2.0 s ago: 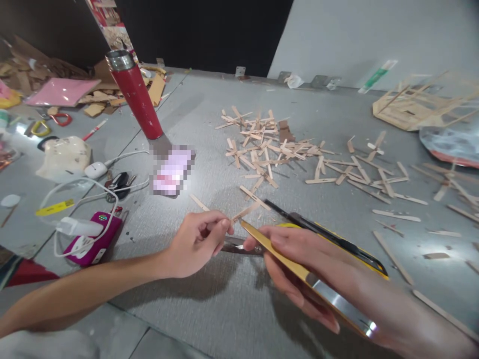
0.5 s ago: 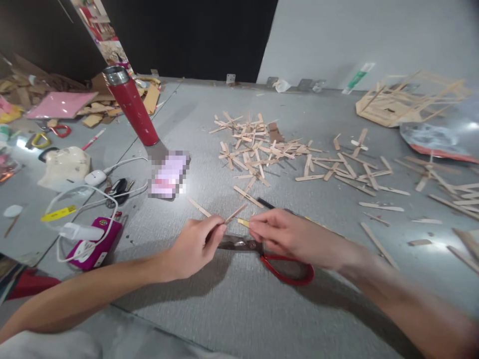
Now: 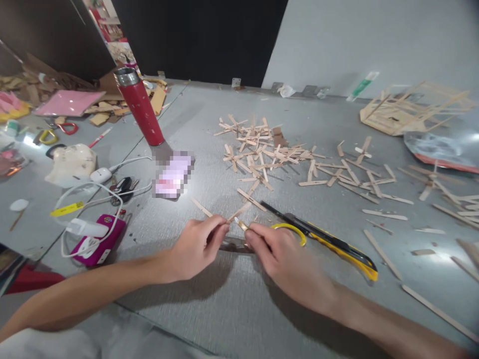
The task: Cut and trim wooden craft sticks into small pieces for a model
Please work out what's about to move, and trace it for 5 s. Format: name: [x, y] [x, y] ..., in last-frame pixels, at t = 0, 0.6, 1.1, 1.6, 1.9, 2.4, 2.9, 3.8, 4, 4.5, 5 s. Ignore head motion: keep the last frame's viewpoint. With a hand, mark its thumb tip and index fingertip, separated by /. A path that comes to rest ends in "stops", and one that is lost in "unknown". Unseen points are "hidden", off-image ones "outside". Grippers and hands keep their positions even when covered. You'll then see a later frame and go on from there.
wooden craft stick: [237, 213] [240, 211] [250, 227] [250, 229] [246, 222] [242, 219] [242, 230] [230, 217] stops
slim gold craft knife: [251, 232] [282, 211] [264, 221] [257, 219] [268, 216] [271, 219] [255, 219] [246, 225] [246, 226] stops
left hand: [224, 227]/[223, 241] [232, 222]/[226, 238] [238, 236]/[233, 253] [237, 236]/[236, 256] [233, 229]/[239, 235] [231, 223]/[234, 229] [234, 231]/[239, 243] [221, 218]/[218, 233] [222, 220]/[218, 233] [223, 221]/[221, 231] [224, 218]/[217, 233]
right hand: [243, 235]/[256, 254] [270, 210]/[269, 225] [245, 227]/[248, 244] [243, 229]/[246, 244] [264, 203]/[262, 224] [265, 220]/[263, 222] [244, 220]/[252, 248] [248, 226]/[240, 216] [249, 227]/[239, 216] [260, 238]/[240, 220] [259, 235]/[241, 220]

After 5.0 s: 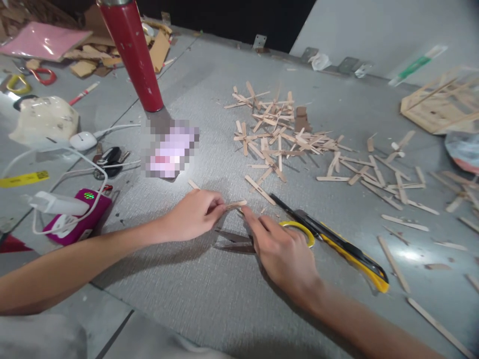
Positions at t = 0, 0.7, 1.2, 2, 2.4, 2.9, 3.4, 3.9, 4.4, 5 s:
wooden craft stick: [234, 204] [232, 205] [233, 197] [243, 216] [242, 215] [241, 220] [249, 216] [253, 216] [256, 215] [256, 219]
slim gold craft knife: [246, 218] [240, 217] [259, 201] [277, 205] stops
left hand: [227, 207]/[216, 223] [225, 209]/[217, 221] [226, 201]/[234, 199] [245, 223]/[235, 226] [237, 218]/[234, 223] [233, 224]/[234, 232] [242, 227]/[240, 228] [245, 225]/[245, 224] [243, 226]/[245, 226] [242, 233]/[246, 233]
right hand: [263, 229]/[244, 210] [260, 226]/[237, 206] [266, 212]/[256, 186] [248, 218]/[241, 223] [250, 213]/[245, 223] [245, 218]/[243, 227] [249, 218]/[248, 232] [254, 219]/[250, 233] [248, 219]/[247, 230] [246, 221]/[248, 231]

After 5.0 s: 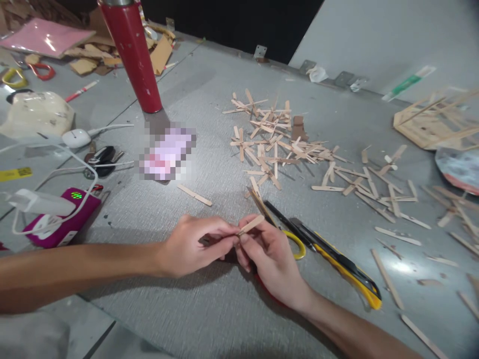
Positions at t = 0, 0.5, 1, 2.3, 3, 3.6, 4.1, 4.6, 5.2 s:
wooden craft stick: [249, 226] [248, 225] [240, 219] [238, 223] [234, 222] [235, 224] stops
left hand: [234, 241]/[238, 241] [233, 238]/[239, 235] [232, 224]/[230, 231] [234, 227]/[234, 234] [236, 220]/[223, 238] [238, 226]/[235, 238] [234, 225]/[237, 239] [228, 221]/[233, 232] [227, 226]/[233, 232]
right hand: [238, 229]/[240, 238] [240, 229]/[240, 238] [249, 227]/[239, 223] [243, 235]/[233, 223] [243, 235]/[226, 225] [238, 233]/[231, 226] [239, 233]/[234, 230] [245, 228]/[242, 224] [236, 232]/[234, 237]

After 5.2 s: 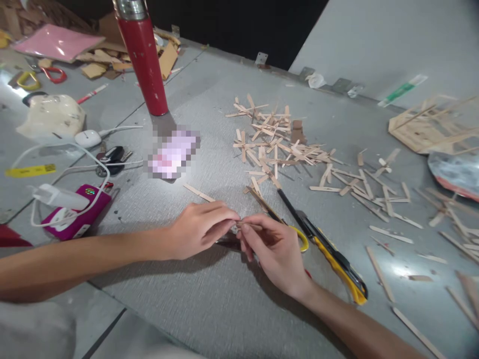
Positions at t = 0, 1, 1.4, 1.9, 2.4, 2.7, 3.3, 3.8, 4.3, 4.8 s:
wooden craft stick: [239, 222] [237, 214] [237, 214] [241, 213] [240, 212] [241, 212] [240, 219] [240, 219] [244, 211] [247, 219]
left hand: [231, 221]/[236, 226] [221, 214]/[233, 214] [219, 214]/[233, 211] [221, 220]/[243, 212] [230, 216]/[238, 216] [237, 217]/[237, 215] [236, 219]/[234, 221] [234, 216]/[231, 223] [230, 212]/[241, 215] [227, 220]/[236, 222]
right hand: [239, 227]/[237, 232] [244, 217]/[237, 221] [239, 216]/[239, 226] [248, 213]/[241, 218] [249, 215]/[241, 221] [247, 216]/[239, 222] [243, 221]/[236, 233] [241, 222]/[236, 236] [250, 215]/[237, 220] [245, 221]/[235, 225]

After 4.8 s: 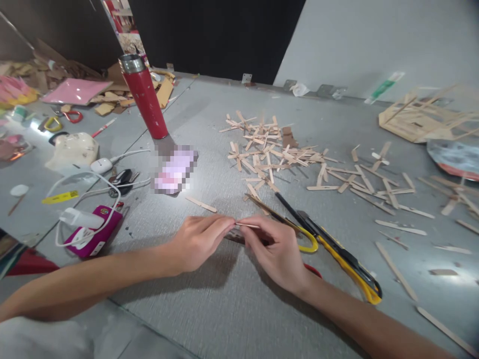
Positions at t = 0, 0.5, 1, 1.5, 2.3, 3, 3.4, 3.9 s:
wooden craft stick: [245, 224] [246, 228] [236, 231] [232, 237] [227, 241] [231, 257] [231, 257] [238, 228]
left hand: [227, 227]/[236, 228] [232, 231]/[232, 228] [228, 237]/[235, 239] [234, 224]/[234, 249] [233, 233]/[236, 244] [231, 246]/[231, 261] [232, 245]/[234, 259] [242, 230]/[233, 246]
right hand: [244, 226]/[236, 231] [248, 226]/[246, 244] [242, 230]/[241, 236] [243, 229]/[247, 239] [238, 231]/[239, 238] [236, 239]/[238, 248] [234, 238]/[236, 247] [249, 228]/[238, 225]

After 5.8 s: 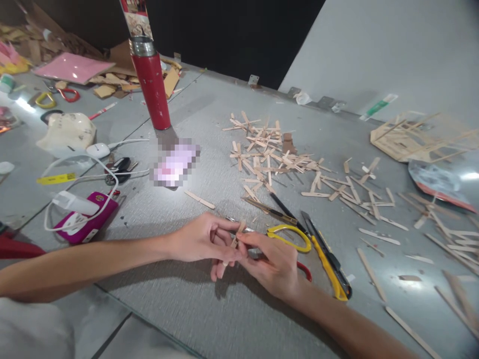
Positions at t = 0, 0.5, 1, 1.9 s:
wooden craft stick: [237, 237] [236, 228] [237, 233] [235, 224]
left hand: [249, 259]/[245, 255] [245, 254]/[250, 229] [238, 259]/[250, 219] [233, 228]/[221, 242]
right hand: [236, 247]/[234, 244] [241, 242]/[235, 233] [237, 241]/[235, 237] [248, 229]/[250, 208]

